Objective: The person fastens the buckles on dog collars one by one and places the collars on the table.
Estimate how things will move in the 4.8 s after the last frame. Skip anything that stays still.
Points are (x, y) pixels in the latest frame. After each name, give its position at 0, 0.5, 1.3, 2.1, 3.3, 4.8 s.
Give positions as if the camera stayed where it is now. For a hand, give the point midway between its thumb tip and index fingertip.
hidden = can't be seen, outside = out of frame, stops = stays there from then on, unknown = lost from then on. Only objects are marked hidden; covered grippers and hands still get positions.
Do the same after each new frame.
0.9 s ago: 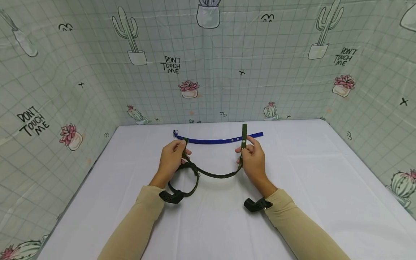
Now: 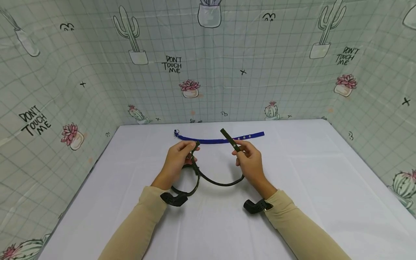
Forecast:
dark green dog collar: (220, 184) (217, 189) (217, 192) (218, 195) (218, 197) (216, 189)
left hand: (198, 144) (198, 142) (204, 145) (211, 150) (216, 153) (220, 155)
right hand: (237, 146) (228, 151) (224, 154) (222, 155) (219, 157) (227, 148)

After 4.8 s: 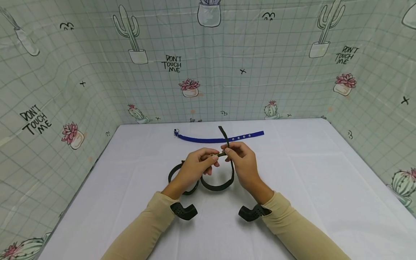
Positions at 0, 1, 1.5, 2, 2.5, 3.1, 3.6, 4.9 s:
left hand: (220, 154) (219, 153) (220, 152) (218, 152) (218, 153) (216, 150) (212, 146) (204, 143)
right hand: (227, 147) (228, 149) (231, 150) (228, 151) (225, 152) (218, 153) (220, 152) (225, 149)

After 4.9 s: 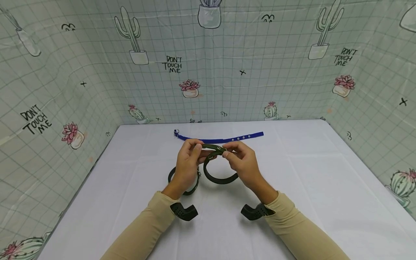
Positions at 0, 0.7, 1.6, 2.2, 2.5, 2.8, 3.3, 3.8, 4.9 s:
left hand: (204, 144) (214, 150) (215, 148) (220, 152) (222, 153) (221, 154) (217, 154) (213, 149) (219, 152)

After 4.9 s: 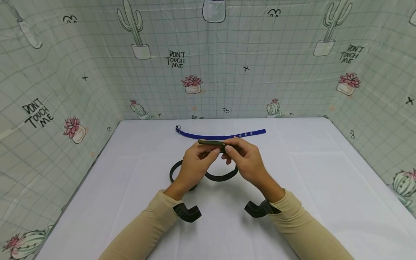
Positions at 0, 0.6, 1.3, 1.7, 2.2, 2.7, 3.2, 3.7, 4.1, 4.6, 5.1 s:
dark green dog collar: (220, 178) (219, 179) (217, 185) (217, 183) (216, 183) (218, 185) (218, 188) (215, 189) stops

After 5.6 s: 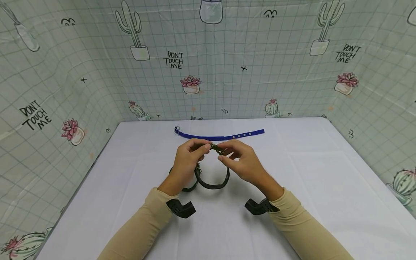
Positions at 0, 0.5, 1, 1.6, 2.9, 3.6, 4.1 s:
dark green dog collar: (212, 186) (214, 184) (220, 183) (216, 174) (226, 172) (225, 170) (227, 174)
left hand: (212, 144) (210, 141) (212, 144) (204, 143) (219, 155) (217, 156) (221, 162)
right hand: (220, 152) (223, 147) (228, 145) (225, 147) (235, 146) (236, 147) (237, 153)

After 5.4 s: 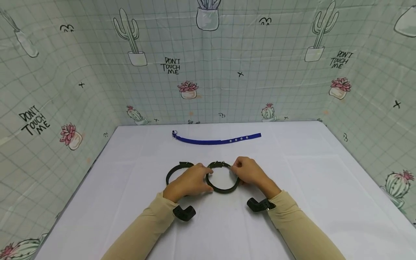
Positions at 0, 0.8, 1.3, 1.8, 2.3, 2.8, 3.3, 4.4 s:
blue dog collar: (216, 142) (216, 142) (216, 142) (216, 140) (216, 144) (220, 147) (219, 155) (220, 158)
left hand: (215, 180) (202, 155) (193, 142) (192, 135) (192, 140) (196, 141) (193, 138) (191, 134)
right hand: (234, 169) (241, 157) (252, 139) (252, 135) (249, 139) (252, 137) (250, 139) (255, 143)

